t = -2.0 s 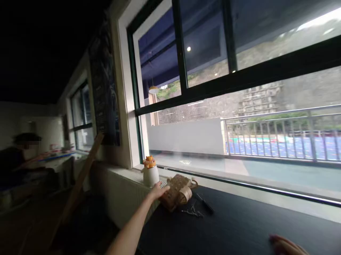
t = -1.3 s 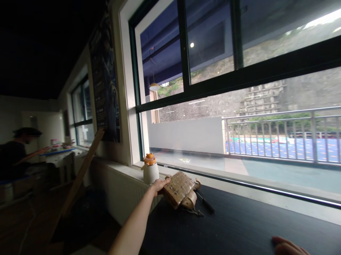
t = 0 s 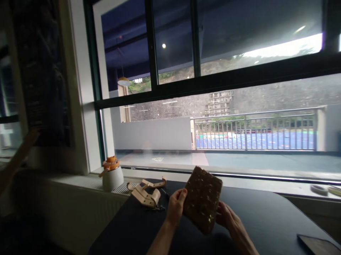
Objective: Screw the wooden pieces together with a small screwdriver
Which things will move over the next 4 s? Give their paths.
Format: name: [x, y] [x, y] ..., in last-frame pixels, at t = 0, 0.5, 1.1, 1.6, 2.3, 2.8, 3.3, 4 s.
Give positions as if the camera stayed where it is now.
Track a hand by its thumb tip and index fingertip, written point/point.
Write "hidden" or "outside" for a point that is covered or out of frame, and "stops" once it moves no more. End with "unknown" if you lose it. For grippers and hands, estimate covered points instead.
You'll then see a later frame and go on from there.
brown cardboard block: [202, 199] [208, 200] [206, 201] [212, 207] [210, 215] [205, 214] [205, 208] [211, 232]
left hand: [186, 189]/[189, 193] [199, 212]/[193, 192] [203, 219]/[196, 198] [200, 215]/[195, 196] [194, 203]/[198, 204] [194, 204]/[198, 202] [188, 199]/[187, 194] [193, 232]/[192, 219]

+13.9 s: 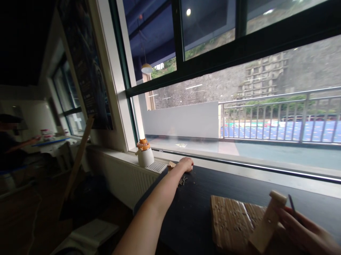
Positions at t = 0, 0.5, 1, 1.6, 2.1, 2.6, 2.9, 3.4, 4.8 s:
brown cardboard block: [237, 222] [237, 222] [237, 222] [251, 232] [252, 243] [261, 246] [261, 246] [261, 246] [208, 202]
small black screwdriver: [293, 205] [294, 206] [293, 208] [291, 205] [288, 203] [251, 206] [290, 209] [272, 198] [340, 221]
curved wooden hook: [268, 222] [270, 222] [268, 224] [272, 227] [312, 247] [272, 237] [233, 193] [234, 194] [291, 185]
left hand: [195, 170]/[194, 167] [193, 173]/[193, 170] [192, 174]/[193, 174] [238, 252]/[221, 196] [234, 217]/[237, 200] [237, 213]/[232, 192] [220, 191]/[218, 186] [220, 188]/[218, 182] [210, 194]/[221, 192]
right hand: [278, 212]/[276, 208] [277, 214]/[276, 207] [277, 210]/[276, 209] [277, 207]/[273, 210] [280, 206]/[274, 216] [246, 217]/[246, 222] [271, 191]/[258, 196] [254, 191]/[251, 189] [320, 197]/[315, 201]

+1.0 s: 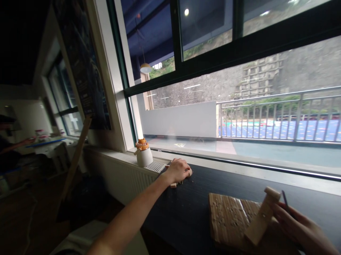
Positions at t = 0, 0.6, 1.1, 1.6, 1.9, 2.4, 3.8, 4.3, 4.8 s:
brown cardboard block: [234, 220] [247, 225] [247, 235] [255, 236] [255, 236] [255, 236] [205, 197] [189, 199] [216, 201]
small black screwdriver: [286, 201] [283, 199] [281, 197] [247, 201] [283, 203] [266, 193] [328, 212] [313, 208] [299, 204]
curved wooden hook: [262, 217] [266, 220] [302, 236] [265, 229] [230, 189] [231, 190] [284, 180] [271, 184] [258, 188]
left hand: [190, 172]/[191, 172] [234, 244]/[219, 192] [231, 211]/[233, 196] [233, 208]/[229, 188] [217, 187]/[215, 182] [217, 185]/[215, 179] [208, 190]/[218, 189] [200, 196]/[216, 196] [204, 189]/[220, 196]
right hand: [271, 204]/[270, 203] [271, 200]/[267, 204] [273, 199]/[268, 210] [241, 211]/[242, 216] [265, 186]/[254, 191] [249, 186]/[247, 185] [310, 190]/[305, 195] unknown

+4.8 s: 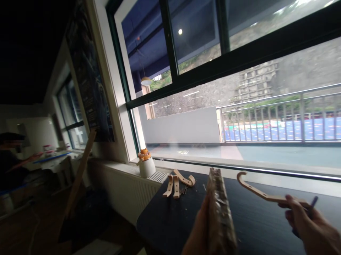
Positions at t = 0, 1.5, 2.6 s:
brown cardboard block: [220, 211] [252, 243] outside
small black screwdriver: [308, 212] [317, 217] [286, 207]
curved wooden hook: [264, 196] [269, 202] [243, 208]
left hand: [207, 198]/[225, 205] [215, 236]/[230, 215] [225, 207]/[222, 195]
right hand: [283, 196]/[283, 201] [297, 197]/[295, 198] [265, 198]/[262, 194]

